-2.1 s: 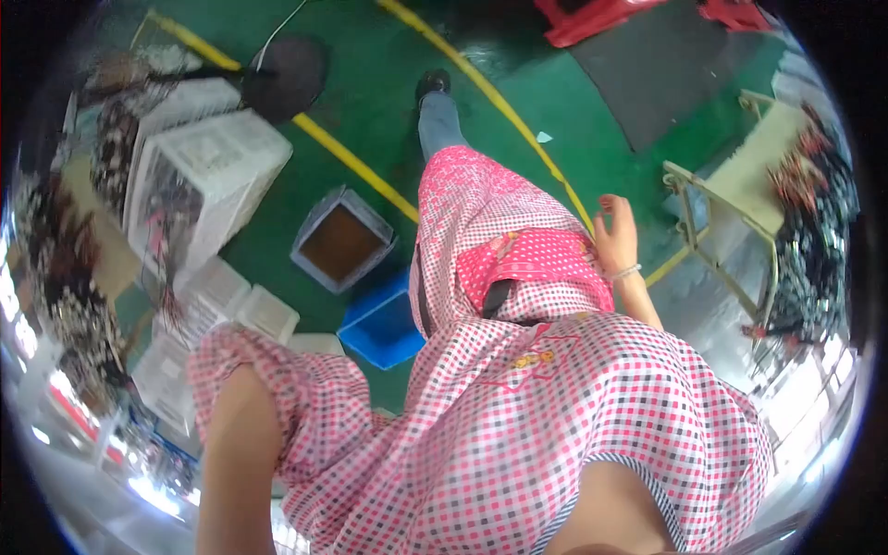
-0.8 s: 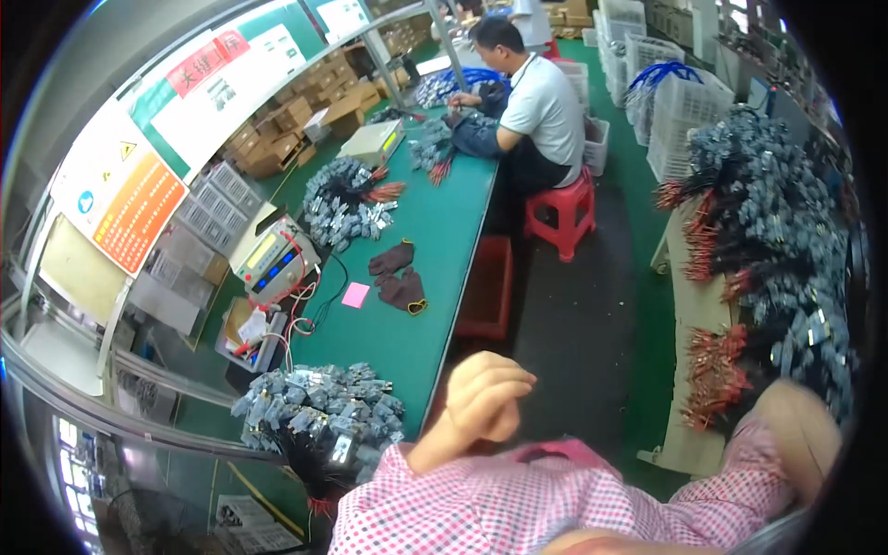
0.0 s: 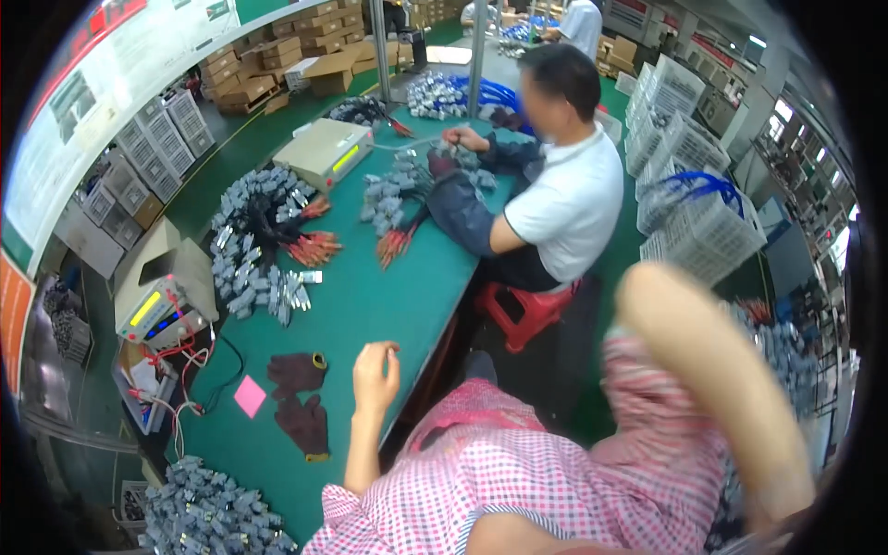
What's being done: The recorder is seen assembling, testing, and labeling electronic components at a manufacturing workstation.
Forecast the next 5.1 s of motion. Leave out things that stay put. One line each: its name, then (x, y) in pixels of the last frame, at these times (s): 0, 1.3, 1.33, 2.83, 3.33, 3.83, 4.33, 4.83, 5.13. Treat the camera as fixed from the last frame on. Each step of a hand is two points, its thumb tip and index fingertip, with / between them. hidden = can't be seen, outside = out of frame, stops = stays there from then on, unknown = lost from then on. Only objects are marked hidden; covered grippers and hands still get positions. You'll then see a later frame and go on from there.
white thermostat switch with brass terminals and thin black wire: hidden hidden hidden hidden hidden (340, 74) (263, 275) (317, 358) (375, 348)
left hand: (394, 350)/(397, 347) (369, 288)/(351, 289) (370, 290)/(351, 290) (370, 303)/(352, 294) (371, 301)/(354, 293) (347, 256)/(334, 253) (275, 283)/(234, 256) (339, 377)/(299, 337) (398, 365)/(360, 323)
right hand: (796, 444)/(815, 435) outside/(389, 2) outside/(388, 3) (400, 58)/(405, 55) (434, 123)/(432, 121) (355, 75)/(361, 82) (285, 273)/(302, 282) (353, 315)/(349, 314) (400, 315)/(398, 312)

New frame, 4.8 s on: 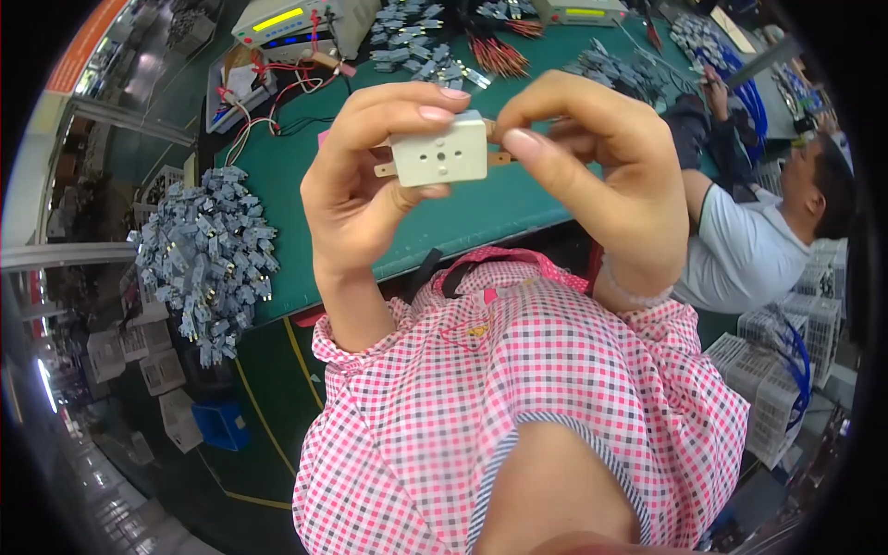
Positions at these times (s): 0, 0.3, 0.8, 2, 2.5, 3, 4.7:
white thermostat switch with brass terminals and thin black wire: (440, 153) (506, 189) (512, 221) (456, 234) (377, 205) (373, 170) (458, 104)
left hand: (451, 196)/(439, 110) (536, 241)/(540, 156) (545, 287)/(540, 195) (473, 289)/(455, 217) (400, 229)/(376, 172) (384, 193)/(357, 147) (269, 95)/(272, 99)
right hand: (528, 138)/(518, 132) (582, 187)/(579, 181) (602, 220)/(597, 208) (518, 234)/(525, 230) (529, 215)/(523, 217) (543, 200)/(526, 218) (384, 194)/(393, 163)

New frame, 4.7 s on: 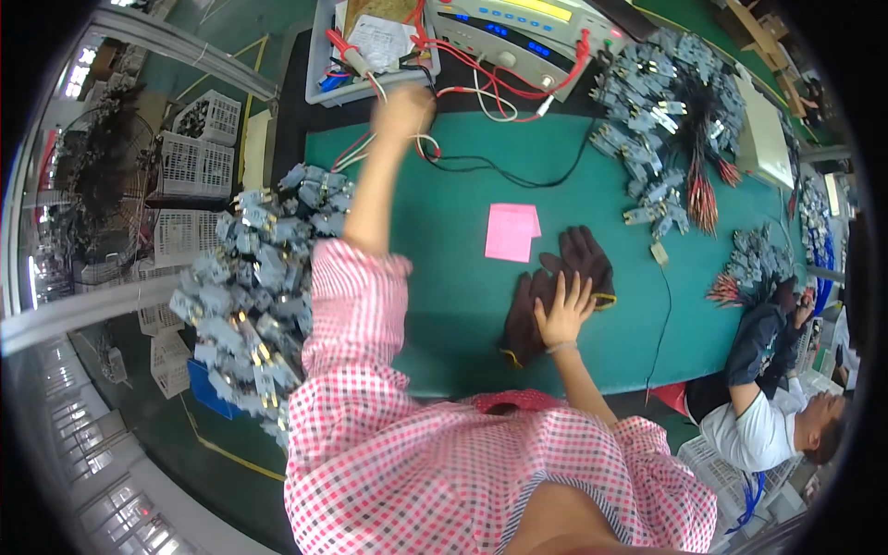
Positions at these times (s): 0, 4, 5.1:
black and gold pen: hidden (738, 398) (606, 386)
left hand: (430, 98)/(426, 103) (550, 393)/(551, 359) (612, 407)/(615, 395)
right hand: (539, 300)/(564, 273) (731, 374)/(727, 380) (598, 377)/(611, 371)

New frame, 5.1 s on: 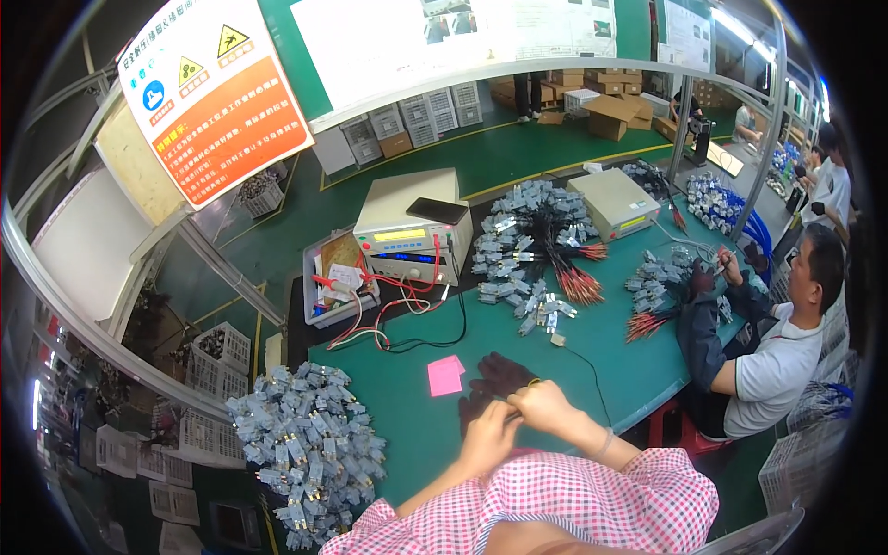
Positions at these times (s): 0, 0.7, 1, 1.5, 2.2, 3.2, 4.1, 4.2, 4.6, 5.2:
black and gold pen: (515, 412) (520, 407) (518, 408) (508, 418) (533, 386) (501, 377) (472, 378) (473, 376) (466, 381) (465, 371)
pad of pink label cards: (445, 376) (445, 376) (445, 376) (445, 376) (454, 375) (440, 402) (433, 414) (431, 413) (436, 415) (421, 406)
loose pink paper slip: hidden hidden hidden hidden hidden (435, 387) (442, 409) (445, 406) (448, 407) (434, 400)
left hand: (521, 419)/(515, 408) (509, 422)/(513, 404) (510, 422)/(511, 405) (504, 427)/(498, 419) (458, 389)/(439, 384) (446, 426)/(440, 410) (405, 399)/(410, 394) (418, 411)/(422, 407) (450, 428)/(441, 418) (433, 417)/(418, 405)
right hand: (517, 416)/(520, 405) (534, 405)/(528, 402) (535, 405)/(527, 402) (525, 413)/(522, 413) (538, 389)/(534, 386) (463, 371)/(463, 369) (447, 370)/(443, 383) (450, 376)/(451, 392) (434, 382)/(436, 388) (440, 362)/(442, 367)

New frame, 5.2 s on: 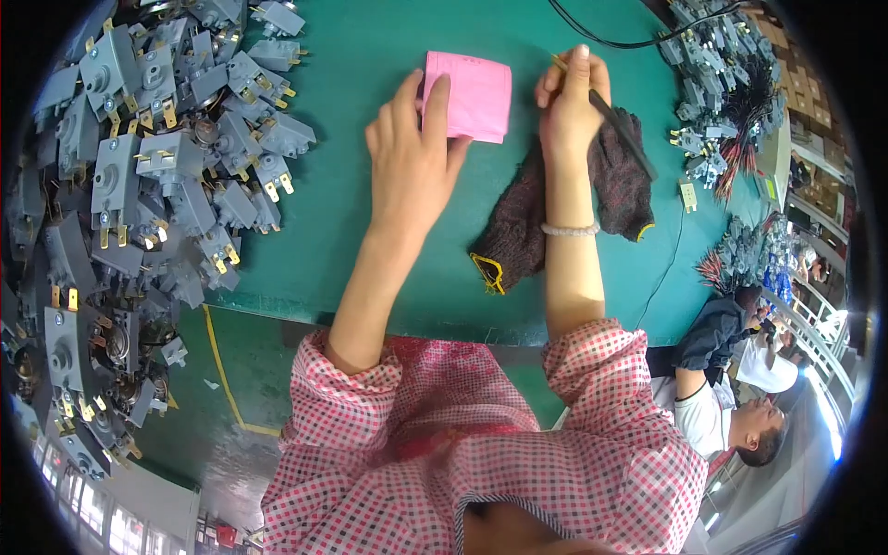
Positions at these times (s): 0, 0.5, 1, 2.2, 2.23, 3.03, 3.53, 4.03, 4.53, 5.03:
black and gold pen: (608, 115) (492, 197) (479, 197) (551, 126) (553, 122) (537, 118) (556, 103) (557, 134) (553, 122) (546, 128)
pad of pink label cards: (468, 100) (474, 98) (481, 80) (469, 70) (470, 75) (445, 79) stops
loose pink paper slip: (469, 92) (483, 47) hidden hidden hidden hidden hidden hidden hidden hidden
left hand: (457, 132)/(447, 86) (455, 47)/(459, 31) unknown
right hand: (578, 51)/(559, 58) (484, 124)/(497, 97) (485, 134)/(495, 98) (494, 74)/(507, 78) (489, 72)/(507, 80) (485, 61)/(500, 69) (481, 59)/(500, 89) (501, 67)/(514, 79) (497, 84)/(517, 112) (487, 86)/(507, 113)

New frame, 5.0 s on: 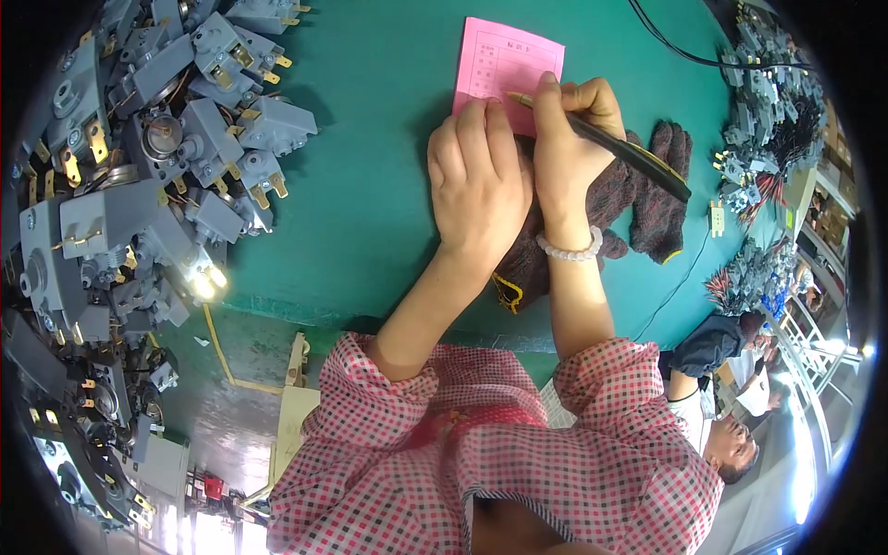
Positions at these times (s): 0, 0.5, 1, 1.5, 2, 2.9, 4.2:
black and gold pen: (605, 142) (601, 134) (602, 142) (589, 93) (577, 59) (574, 60) (605, 98)
pad of pink label cards: (508, 72) (508, 70) (509, 78) (530, 71) (489, 71) (485, 73) (499, 81)
left hand: (507, 143)/(495, 105) (510, 141)/(496, 103) (515, 149)/(499, 108) (534, 150)/(520, 104) (495, 121)/(475, 84) (493, 124)/(468, 85) (503, 146)/(485, 109)
right hand: (542, 74)/(562, 113) (535, 73)/(549, 104) (537, 82)/(552, 116) (557, 77)/(571, 93) (520, 37)/(531, 51) (522, 38)/(524, 49) (541, 70)/(559, 91)

